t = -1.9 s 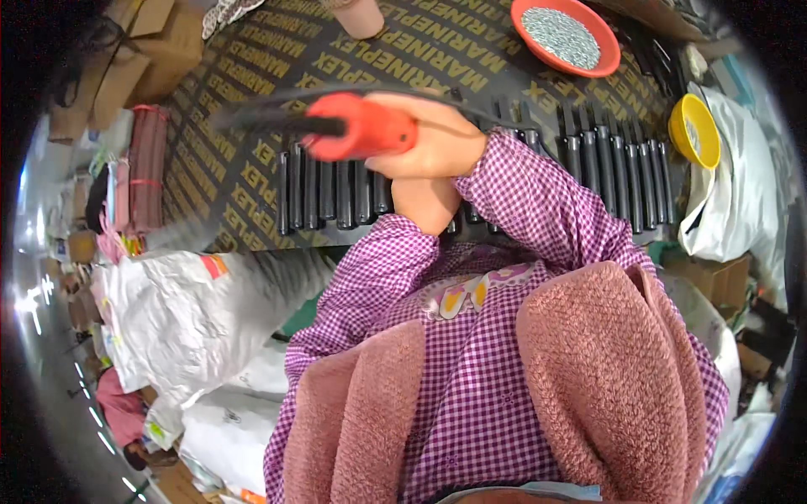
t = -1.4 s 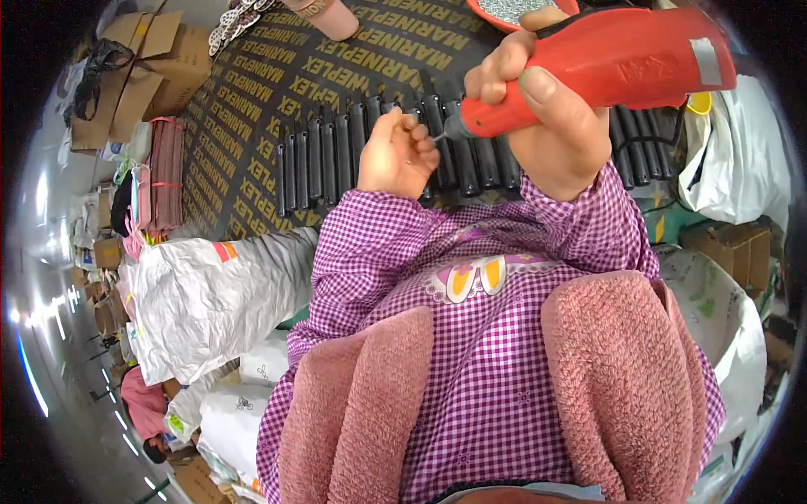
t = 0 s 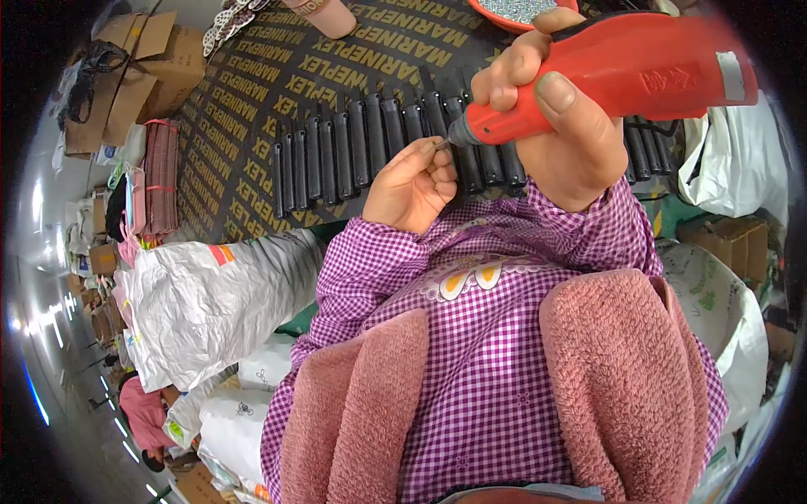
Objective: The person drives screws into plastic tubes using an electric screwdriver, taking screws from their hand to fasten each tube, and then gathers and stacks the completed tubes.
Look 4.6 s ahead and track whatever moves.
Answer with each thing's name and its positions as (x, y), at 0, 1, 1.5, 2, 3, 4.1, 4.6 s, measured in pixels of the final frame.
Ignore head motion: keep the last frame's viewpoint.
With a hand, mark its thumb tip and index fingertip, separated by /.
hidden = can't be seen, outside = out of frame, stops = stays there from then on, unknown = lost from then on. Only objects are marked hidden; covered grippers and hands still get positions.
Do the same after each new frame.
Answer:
red electric screwdriver: (612, 76) (521, 56) (447, 19) (462, 54) (596, 59) (645, 98) (643, 102)
small silver screw: (439, 146) (371, 137) hidden hidden hidden hidden hidden
left hand: (423, 145)/(441, 140) (414, 148)/(417, 160) (424, 146)/(415, 152) (429, 167)/(419, 168) (381, 111)/(406, 121) (432, 143)/(449, 137) (440, 149)/(448, 135)
right hand: (556, 81)/(548, 12) (447, 106)/(430, 19) (389, 63)/(384, 16) (399, 96)/(391, 61) (550, 76)/outside (592, 132)/(610, 60) (598, 144)/(626, 71)

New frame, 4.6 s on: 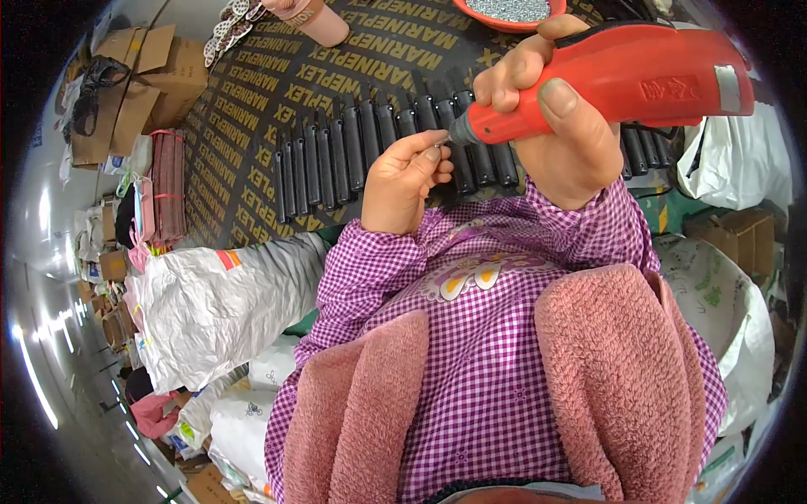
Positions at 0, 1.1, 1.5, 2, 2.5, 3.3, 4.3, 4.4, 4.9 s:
red electric screwdriver: (612, 79) (427, 49) (330, 31) (321, 47) (309, 62) (299, 63) (298, 60) (303, 62) (358, 96)
small silver screw: (438, 145) (400, 154) hidden hidden hidden hidden hidden hidden hidden
left hand: (428, 150)/(437, 136) (413, 162)/(418, 148) (415, 147)/(404, 154) (427, 156)/(418, 159) (427, 157)/(420, 161) (431, 161)/(423, 163) (427, 163)/(420, 163) (428, 163)/(421, 163) (442, 145)/(430, 115)
right hand: (568, 129)/(590, 49) (465, 72)/(440, 13) (361, 66)/(353, 18) (346, 97)/(331, 59) (338, 110)/(329, 69) (332, 110)/(323, 72) (327, 119)/(317, 88) (330, 120)/(320, 94) (352, 127)/(345, 85)

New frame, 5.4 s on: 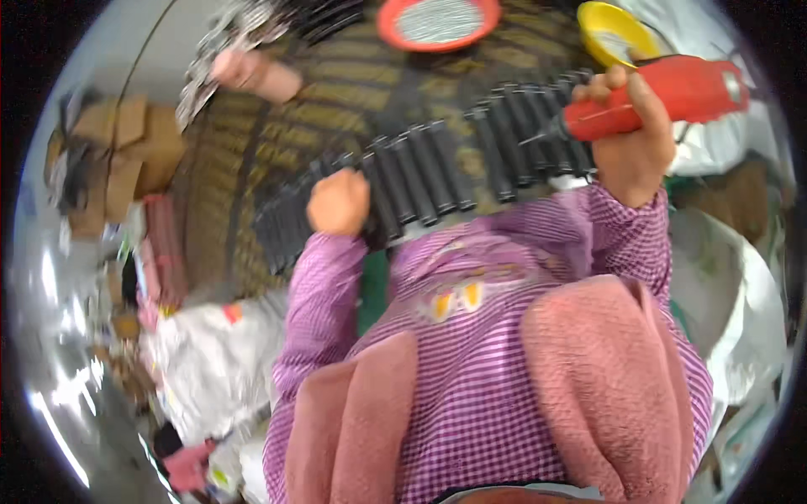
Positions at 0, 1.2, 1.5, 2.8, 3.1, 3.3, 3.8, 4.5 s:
red electric screwdriver: (656, 97) (659, 64) stops
large bunch of black plastic tubes: (464, 161) (482, 150) (473, 153) (370, 206) (171, 356) (218, 381) stops
small bunch of black plastic tubes: (285, 223) (285, 223) (285, 223) (285, 223) (285, 223) (285, 223) (285, 223) (311, 212)
left hand: (362, 178)/(352, 187) (386, 187)/(367, 171) (413, 179)/(370, 157) (299, 252)/(306, 199) (169, 391)/(166, 369) (201, 398)/(215, 387) (190, 363)/(189, 355) (289, 216)/(266, 210)
right hand: (646, 83)/(628, 67) (577, 105)/(590, 76) (536, 117)/(561, 88) (346, 185)/(343, 178) (119, 319)/(146, 302) (238, 255)/(257, 242) (486, 126)/(478, 126) (394, 181)/(388, 153)

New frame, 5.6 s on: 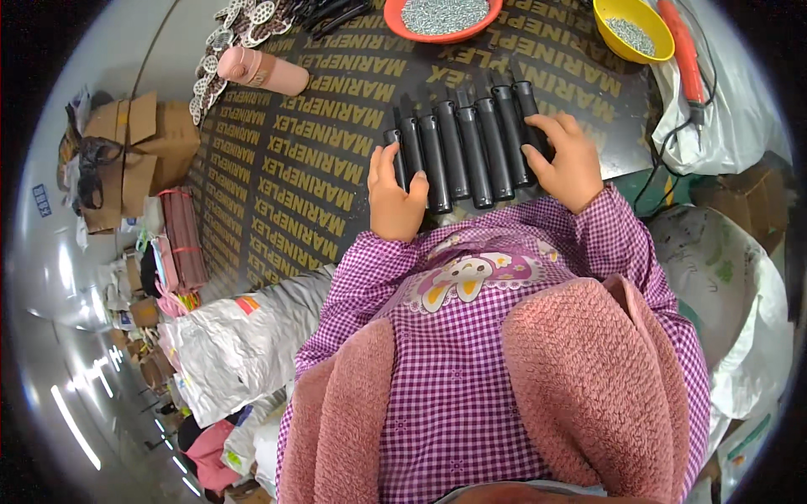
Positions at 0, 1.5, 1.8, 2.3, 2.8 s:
red electric screwdriver: (685, 57) (684, 46) (696, 55) (754, 167) (733, 158)
small bunch of black plastic tubes: (467, 149) (493, 148) (476, 152) stops
left hand: (419, 175)/(396, 145) (431, 127)/(430, 107) (427, 63)/(425, 43) (459, 30)/(447, 20) outside
right hand: (536, 148)/(535, 120) (678, 70)/(693, 58) (697, 79)/(702, 68) (746, 174)/(730, 129) (730, 182)/(703, 118)

